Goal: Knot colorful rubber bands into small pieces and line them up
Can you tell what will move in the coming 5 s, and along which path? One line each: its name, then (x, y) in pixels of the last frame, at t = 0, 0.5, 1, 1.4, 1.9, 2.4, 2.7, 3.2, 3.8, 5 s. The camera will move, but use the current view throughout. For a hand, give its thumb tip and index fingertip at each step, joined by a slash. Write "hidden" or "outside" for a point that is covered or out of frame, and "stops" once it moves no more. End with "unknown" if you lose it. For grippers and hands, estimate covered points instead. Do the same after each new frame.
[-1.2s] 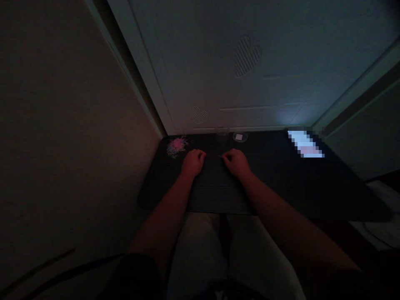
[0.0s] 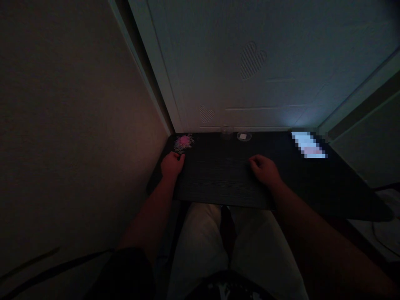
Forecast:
pale blue-green rubber band: hidden hidden hidden (176, 152) (222, 163) (231, 169) stops
left hand: (183, 156)/(178, 157) (181, 153)/(178, 154) (178, 154)/(177, 156) (173, 152)/(173, 154) (219, 163)/(220, 166) (230, 168)/(230, 172) stops
right hand: (250, 162)/(248, 163) (250, 162)/(248, 163) (250, 162)/(248, 163) (249, 162)/(248, 163) (232, 173)/(231, 163) (232, 171)/(232, 169) (234, 168)/(234, 170) stops

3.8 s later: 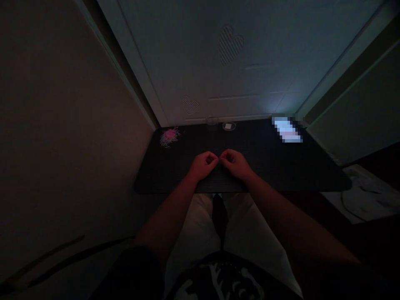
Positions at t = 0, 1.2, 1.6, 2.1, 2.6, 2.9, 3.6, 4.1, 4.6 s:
pale blue-green rubber band: (219, 158) (219, 158) (220, 155) (218, 152) (221, 156) (220, 158) (213, 150) (211, 145) (213, 142)
left hand: (218, 161)/(217, 161) (217, 160)/(216, 160) (214, 156)/(213, 157) (207, 151)/(207, 152) (218, 160)/(216, 160) (218, 161)/(217, 160) (207, 153)/(207, 153) (206, 146)/(205, 146) (207, 147)/(205, 147)
right hand: (221, 160)/(221, 160) (222, 159)/(223, 160) (225, 156)/(226, 157) (228, 154)/(230, 155) (225, 157)/(227, 158) (223, 159)/(224, 160) (219, 153)/(219, 151) (218, 146)/(218, 147) (215, 142)/(217, 146)

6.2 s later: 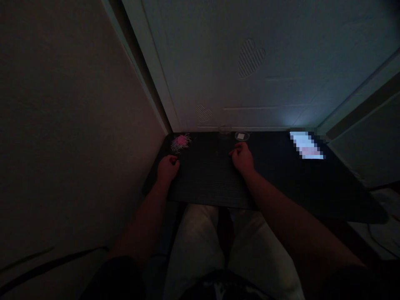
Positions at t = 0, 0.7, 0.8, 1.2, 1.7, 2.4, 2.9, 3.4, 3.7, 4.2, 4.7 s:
pale rubber band: hidden hidden hidden hidden hidden (179, 147) (224, 166) stops
left hand: (179, 161)/(177, 159) (172, 155)/(171, 151) (173, 155)/(173, 152) (176, 151)/(174, 149) (178, 140)/(179, 140) (179, 148)/(178, 146) (223, 166)/(222, 164) (224, 170)/(224, 166) (224, 172)/(224, 166) (224, 170)/(225, 168) (225, 170)/(225, 169)
right hand: (235, 151)/(235, 146) (240, 151)/(239, 148) (239, 151)/(239, 148) (234, 151)/(235, 149) (236, 150)/(235, 149) (237, 153)/(235, 151) (227, 171)/(225, 169) stops

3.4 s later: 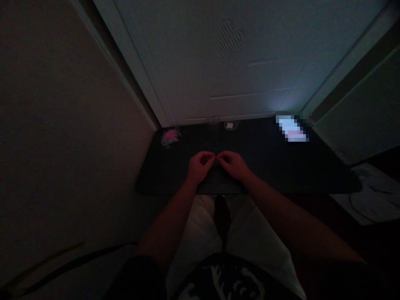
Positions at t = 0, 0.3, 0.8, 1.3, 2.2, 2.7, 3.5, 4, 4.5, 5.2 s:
pale rubber band: (216, 156) (216, 156) (217, 157) (216, 158) (217, 158) (217, 157) (213, 153) (195, 150) (215, 156) (233, 143)
left hand: (214, 160)/(214, 156) (215, 161)/(215, 156) (215, 160)/(215, 158) (215, 160)/(215, 159) (215, 160)/(215, 161) (214, 158)/(213, 160) (201, 152)/(202, 154) (192, 150)/(193, 153) (212, 156)/(212, 156) (212, 156)/(212, 156)
right hand: (219, 160)/(216, 161) (219, 160)/(216, 159) (218, 161)/(217, 159) (219, 160)/(218, 159) (219, 160)/(218, 160) (220, 160)/(220, 160) (223, 155)/(224, 157) (229, 151)/(230, 153) (218, 161)/(217, 156) (234, 145)/(233, 146)

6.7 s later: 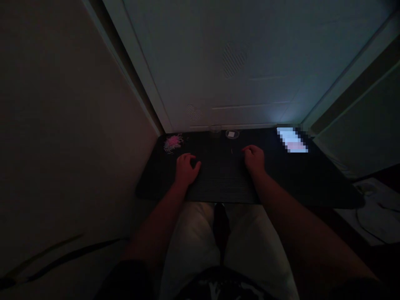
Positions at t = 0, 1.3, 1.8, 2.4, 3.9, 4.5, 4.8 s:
left hand: (199, 163)/(196, 158) (163, 140)/(167, 138) (169, 145)/(167, 136) (164, 141)/(168, 135) (173, 143)/(173, 142) (180, 141)/(181, 139) (192, 142)/(190, 143)
right hand: (247, 152)/(241, 152) (231, 163)/(230, 166) (232, 163)/(231, 166) (232, 163)/(231, 165) (232, 163)/(231, 166) (231, 163)/(229, 166) (228, 166)/(226, 169)

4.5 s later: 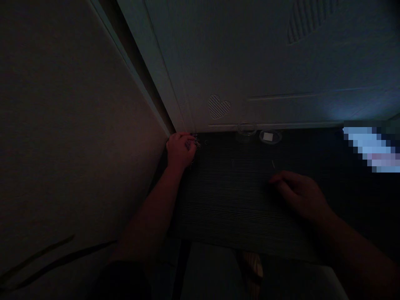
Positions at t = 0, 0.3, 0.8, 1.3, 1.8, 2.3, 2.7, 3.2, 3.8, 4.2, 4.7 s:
pink rubber band: hidden hidden (245, 167) (269, 196) (271, 195) (272, 199) stops
left hand: (194, 144)/(196, 140) (210, 145)/(207, 145) (243, 164)/(241, 163) (265, 196)/(263, 193) (266, 195)/(263, 196) (268, 196)/(266, 202) (267, 197)/(265, 201) (269, 200)/(266, 204) stops
right hand: (276, 182)/(270, 184) (273, 188)/(267, 190) (269, 201)/(260, 197) (275, 207)/(272, 195) (279, 199)/(274, 199) (279, 198)/(277, 202) (278, 199)/(276, 202) (278, 199)/(275, 201) (276, 205)/(274, 204) stops

